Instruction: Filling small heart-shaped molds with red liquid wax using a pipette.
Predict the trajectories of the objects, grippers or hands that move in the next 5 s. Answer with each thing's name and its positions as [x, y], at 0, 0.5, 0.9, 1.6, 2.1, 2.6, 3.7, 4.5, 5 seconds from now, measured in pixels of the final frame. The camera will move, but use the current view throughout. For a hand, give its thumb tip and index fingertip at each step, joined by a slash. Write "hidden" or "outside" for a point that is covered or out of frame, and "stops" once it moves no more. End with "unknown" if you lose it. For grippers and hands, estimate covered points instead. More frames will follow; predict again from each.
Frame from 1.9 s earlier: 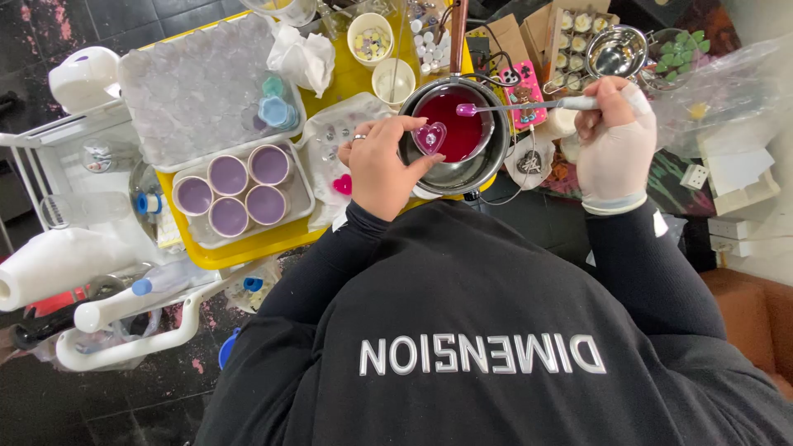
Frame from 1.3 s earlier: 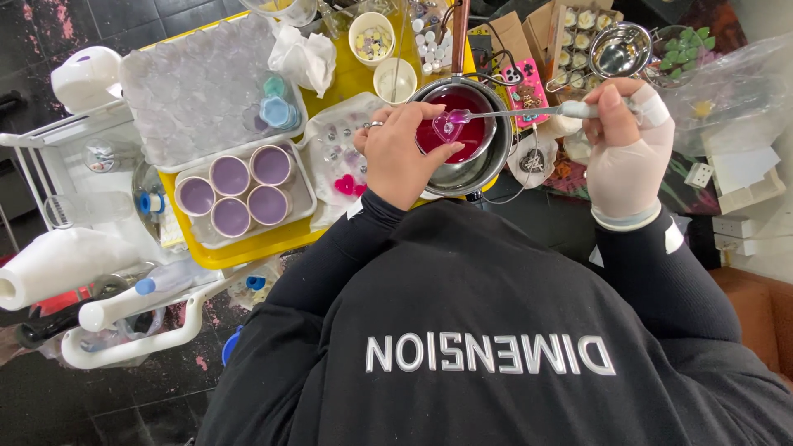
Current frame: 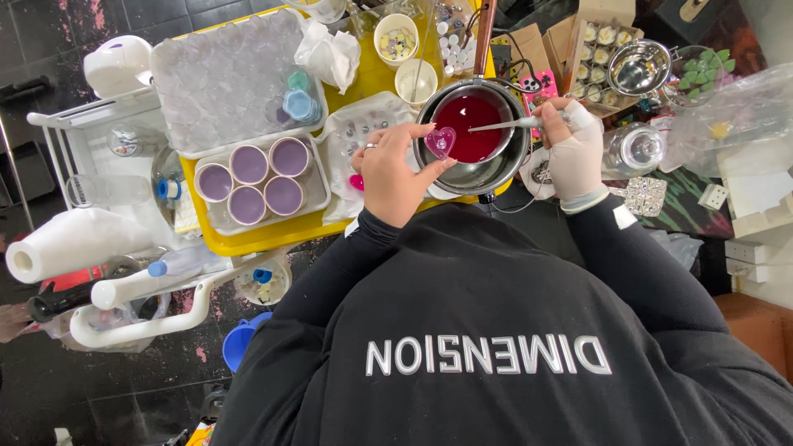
small heart-shaped mold: [440, 142] [434, 142] [451, 132] [463, 134] [449, 135] [435, 138] [469, 136] [452, 137] [434, 140]
long metal spoon with white handle: [511, 124] [524, 118] [553, 112] [546, 137] [532, 121] [508, 125] [557, 129] [562, 122] [509, 126]
left hand: [453, 166]/[428, 130] [445, 161]/[422, 130] [461, 154]/[441, 119] [475, 155]/[456, 118] [460, 158]/[437, 124] [446, 158]/[422, 126] [478, 159]/[459, 122] [464, 157]/[441, 124] [446, 159]/[422, 129]
right hand: [547, 108]/[538, 113] [587, 101]/[575, 106] [628, 93]/[616, 96] [603, 141]/[596, 144] [579, 112]/[571, 115] [561, 103]/[549, 110] [624, 119]/[611, 122] [622, 123]/[610, 126] [546, 111]/[536, 117]

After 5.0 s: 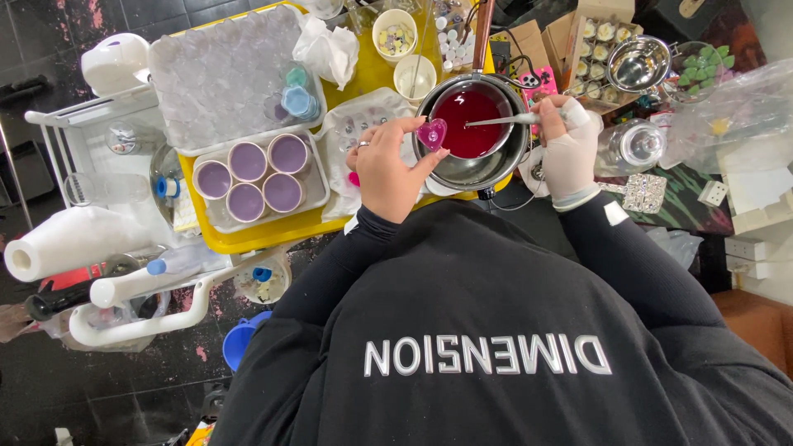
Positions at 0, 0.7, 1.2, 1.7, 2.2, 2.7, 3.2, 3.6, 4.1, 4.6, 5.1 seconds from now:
small heart-shaped mold: [432, 134] [446, 131] [462, 135] [458, 136] [437, 141] [430, 148] [445, 144] [453, 147] [453, 144] [445, 144] [442, 145]
long metal spoon with white handle: [508, 120] [548, 113] [547, 130] [542, 136] [523, 125] [508, 125] [544, 121] [539, 139] [546, 140] [525, 121] [515, 124]
left hand: [445, 153]/[420, 123] [455, 153]/[433, 119] [471, 155]/[452, 122] [471, 155]/[450, 121] [449, 161]/[426, 131] [441, 167]/[417, 136] [455, 166]/[434, 132] [464, 168]/[443, 132] [463, 166]/[444, 131] [455, 166]/[434, 134] [452, 165]/[431, 134]
right hand: [546, 105]/[536, 111] [623, 99]/[610, 103] [610, 120]/[596, 120] [599, 135]/[587, 148] [558, 116]/[555, 116] [564, 105]/[554, 113] [617, 102]/[607, 108] [605, 127]/[595, 128] [612, 143]/[599, 157] [559, 113]/[554, 113] [572, 105]/[562, 113]

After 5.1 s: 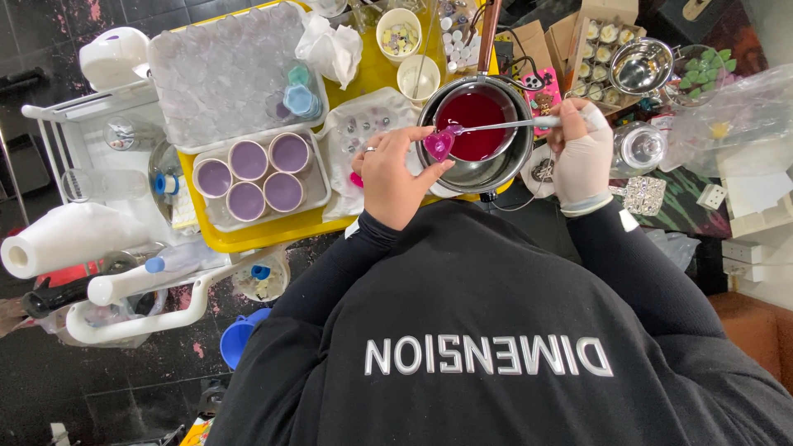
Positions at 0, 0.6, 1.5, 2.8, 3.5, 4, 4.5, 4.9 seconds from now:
small heart-shaped mold: [439, 144] [448, 143] [447, 144] [439, 144] [460, 134] [462, 135] [451, 138] [446, 140]
long metal spoon with white handle: [512, 124] [548, 125] [539, 139] [534, 112] [551, 127] [541, 144] [554, 114] [518, 117]
left hand: [449, 165]/[428, 132] [457, 165]/[437, 129] [459, 167]/[438, 132] [450, 163]/[427, 132] [471, 154]/[451, 117] [473, 157]/[453, 121] [462, 159]/[440, 126] [455, 159]/[435, 128]
right hand: [569, 106]/[559, 113] [627, 109]/[614, 117] [618, 129]/[606, 140] [600, 95]/[589, 101] [621, 117]/[608, 122] [583, 150]/[583, 163] [609, 106]/[600, 111] [556, 101]/[547, 108]

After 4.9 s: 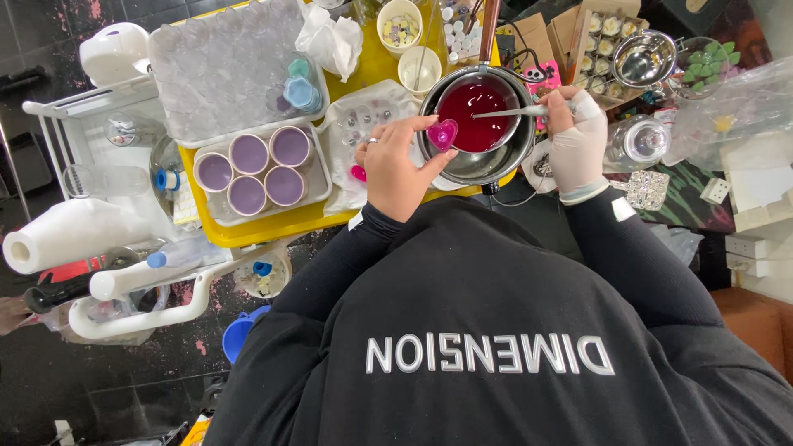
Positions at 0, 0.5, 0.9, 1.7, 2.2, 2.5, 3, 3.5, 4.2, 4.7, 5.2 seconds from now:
small heart-shaped mold: [442, 134] [439, 134] [456, 128] [460, 130] [459, 129] [462, 127] [466, 126] [465, 127] [448, 135] [445, 134] [455, 128]
long metal spoon with white handle: [515, 111] [527, 107] [558, 110] [544, 130] [545, 137] [534, 150] [531, 159] [573, 118] [520, 114] [530, 114] [562, 116]
left hand: [452, 154]/[432, 122] [449, 152]/[428, 120] [465, 151]/[448, 115] [469, 151]/[451, 113] [467, 151]/[447, 113] [470, 146]/[452, 110] [473, 146]/[455, 110] [473, 149]/[454, 114] [458, 157]/[436, 124] [456, 154]/[435, 121] [466, 149]/[445, 114]
right hand: [553, 95]/[545, 102] [591, 89]/[581, 96] [641, 93]/[625, 107] [594, 132]/[589, 144] [599, 146]/[598, 156] [582, 164]/[587, 170] [557, 182]/[564, 187] [665, 109]/[642, 122] [556, 100]/[548, 104] [591, 99]/[580, 105] [639, 103]/[624, 112]

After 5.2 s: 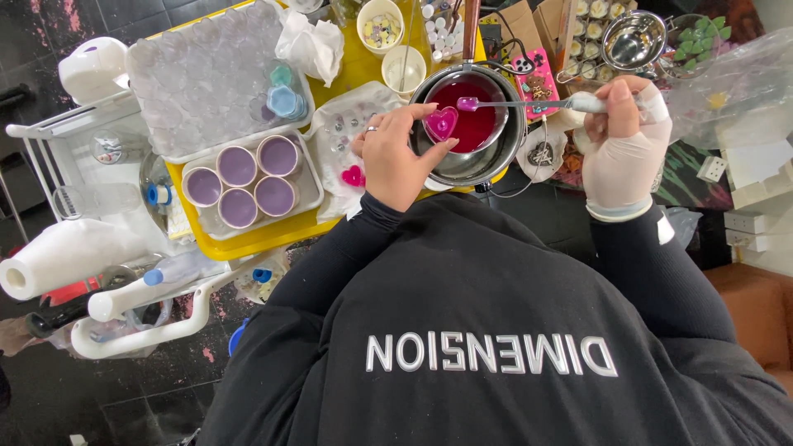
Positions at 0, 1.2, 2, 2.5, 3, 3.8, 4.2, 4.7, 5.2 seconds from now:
small heart-shaped mold: [441, 123] [442, 123] [420, 130] [427, 129] [450, 131] [444, 133] stops
long metal spoon with white handle: [548, 104] [534, 121] [501, 110] [521, 107] [546, 119] [538, 126] [528, 112] [509, 112] [544, 109]
left hand: [453, 143]/[430, 109] [455, 142]/[432, 109] [434, 150]/[409, 121] [437, 150]/[415, 118] [459, 150]/[440, 116] [455, 153]/[435, 118] stops
right hand: [624, 86]/[610, 97] [596, 121]/[586, 136] [545, 90]/[535, 100] [585, 92]/[575, 96] [619, 106]/[606, 112] [617, 121]/[608, 126] [565, 104]/[562, 107] [562, 94]/[551, 101] [624, 91]/[610, 98]

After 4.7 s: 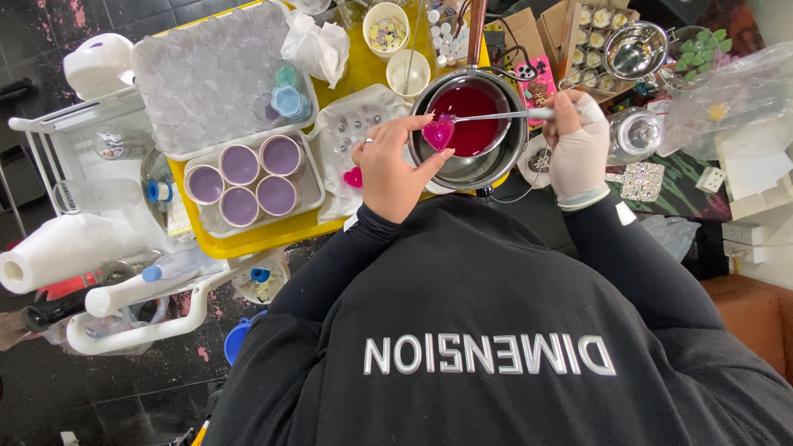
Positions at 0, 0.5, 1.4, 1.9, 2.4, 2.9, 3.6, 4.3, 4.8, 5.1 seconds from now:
long metal spoon with white handle: [511, 115] [546, 112] [537, 126] [514, 112] [514, 110] [544, 115] [525, 138] [538, 128] [515, 154] [519, 154]
right hand: [563, 98]/[552, 105] [624, 96]/[611, 102] [612, 126]/[601, 138] [550, 103]/[544, 103] [574, 94]/[564, 99] [618, 100]/[605, 106] [575, 148]/[574, 152] [615, 118]/[603, 122] [561, 163]/[562, 169] [566, 165]/[567, 170]

